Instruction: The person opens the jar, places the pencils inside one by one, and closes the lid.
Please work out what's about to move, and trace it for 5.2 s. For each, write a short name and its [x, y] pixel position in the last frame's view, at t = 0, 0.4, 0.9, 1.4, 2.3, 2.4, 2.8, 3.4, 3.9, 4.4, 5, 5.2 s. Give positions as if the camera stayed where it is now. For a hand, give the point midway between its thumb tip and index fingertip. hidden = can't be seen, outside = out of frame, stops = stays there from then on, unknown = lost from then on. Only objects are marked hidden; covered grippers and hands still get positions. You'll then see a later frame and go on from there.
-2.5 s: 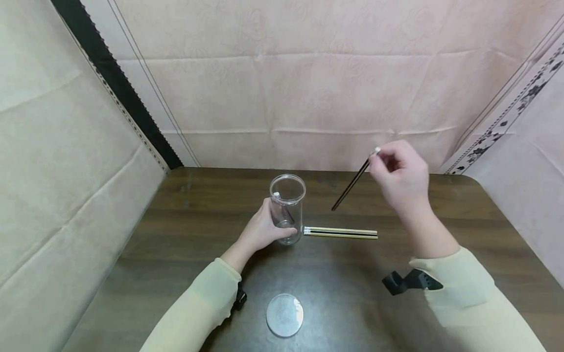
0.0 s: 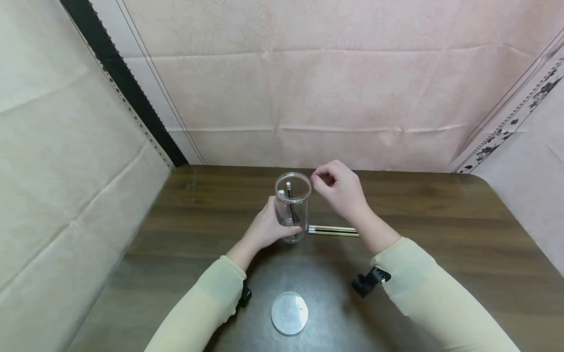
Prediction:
yellow pencil with white eraser: [343, 234] [343, 234] [343, 234] [360, 238] [343, 201] [348, 189] [348, 157] [332, 147] [320, 146] [305, 180] [294, 198] [293, 200]
right hand: [313, 179] [320, 211] [314, 234] [316, 236] [348, 172] [357, 159] [369, 122] [351, 112] [333, 113] [305, 153] [299, 178] [308, 175]

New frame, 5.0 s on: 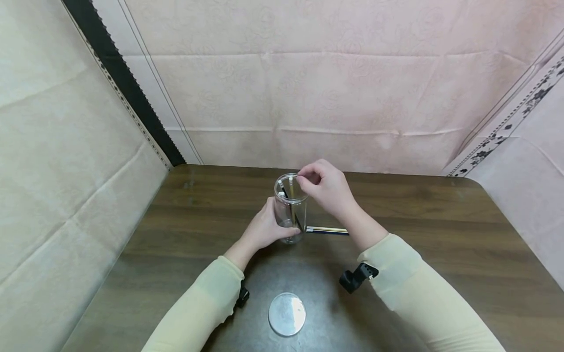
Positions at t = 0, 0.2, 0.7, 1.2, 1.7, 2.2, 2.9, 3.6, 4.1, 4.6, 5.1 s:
dark blue pencil with white eraser: [337, 233] [337, 233] [337, 233] [337, 233] [362, 237] [353, 248] [343, 191] [329, 154] [309, 176] [302, 196] [292, 207]
right hand: [298, 179] [308, 177] [316, 210] [310, 231] [312, 235] [316, 223] [352, 153] [353, 118] [319, 147] [301, 168] [299, 180]

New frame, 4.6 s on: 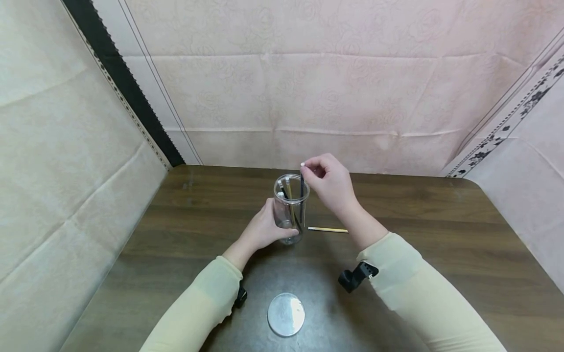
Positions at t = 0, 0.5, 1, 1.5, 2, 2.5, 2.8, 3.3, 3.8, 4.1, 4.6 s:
dark blue pencil with white eraser: [302, 197] [292, 208] [292, 208] [292, 208] [292, 208] [292, 208] hidden hidden hidden hidden hidden
yellow pencil with white eraser: [340, 231] [340, 231] [340, 231] [340, 231] [360, 231] [315, 213] [333, 201] [342, 148] [308, 172] [301, 186] [299, 202]
right hand: [302, 169] [299, 181] [318, 189] [314, 219] [308, 230] [313, 212] [329, 175] [370, 114] [322, 145] [306, 163] [301, 173]

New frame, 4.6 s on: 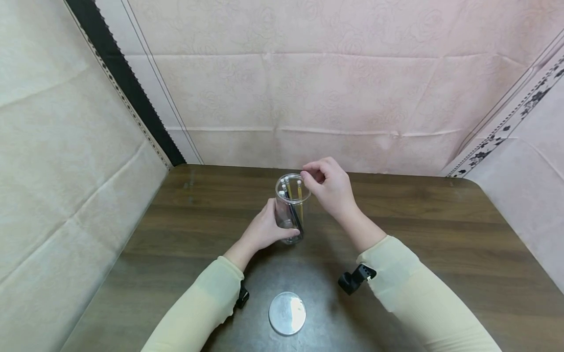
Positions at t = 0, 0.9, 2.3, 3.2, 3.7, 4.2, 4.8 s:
right hand: [302, 172] [313, 197] [306, 252] [296, 280] [289, 300] [287, 309] [287, 312]

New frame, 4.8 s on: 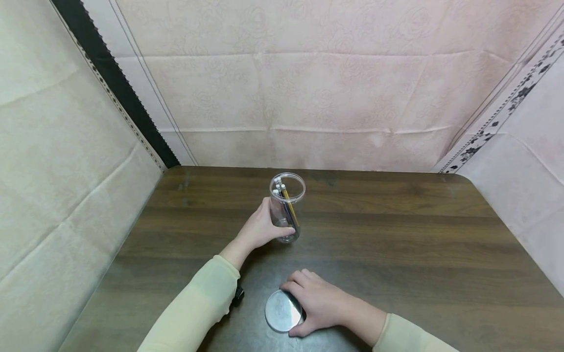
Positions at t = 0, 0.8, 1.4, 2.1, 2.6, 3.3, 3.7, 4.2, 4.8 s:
round translucent lid: [284, 311] [289, 299] [294, 267] [296, 243] [299, 223] [301, 198] [296, 191] [291, 187] [287, 187]
right hand: [283, 311] [290, 301] [295, 268] [297, 247] [301, 226] [301, 201] [298, 194] [291, 186] [287, 186]

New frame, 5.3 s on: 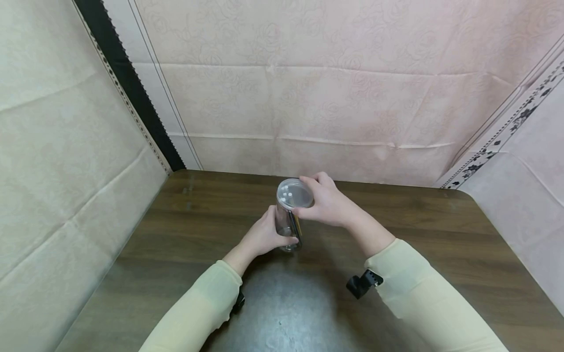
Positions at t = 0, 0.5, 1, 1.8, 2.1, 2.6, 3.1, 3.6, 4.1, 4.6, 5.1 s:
clear plastic jar: [290, 217] [292, 220] [295, 224] [300, 232] [301, 234] [304, 242] stops
round translucent lid: [295, 195] [296, 198] [299, 202] [304, 212] [306, 214] [308, 222] [307, 221] [308, 221] [309, 219] stops
left hand: [288, 225] [291, 228] [293, 231] [298, 237] [301, 237] [303, 244] [304, 244] [303, 243] [305, 245] [304, 245] [305, 238]
right hand: [295, 194] [292, 197] [295, 202] [297, 212] [298, 216] [304, 225] [302, 226] [299, 225] [300, 221] [302, 217] [301, 216]

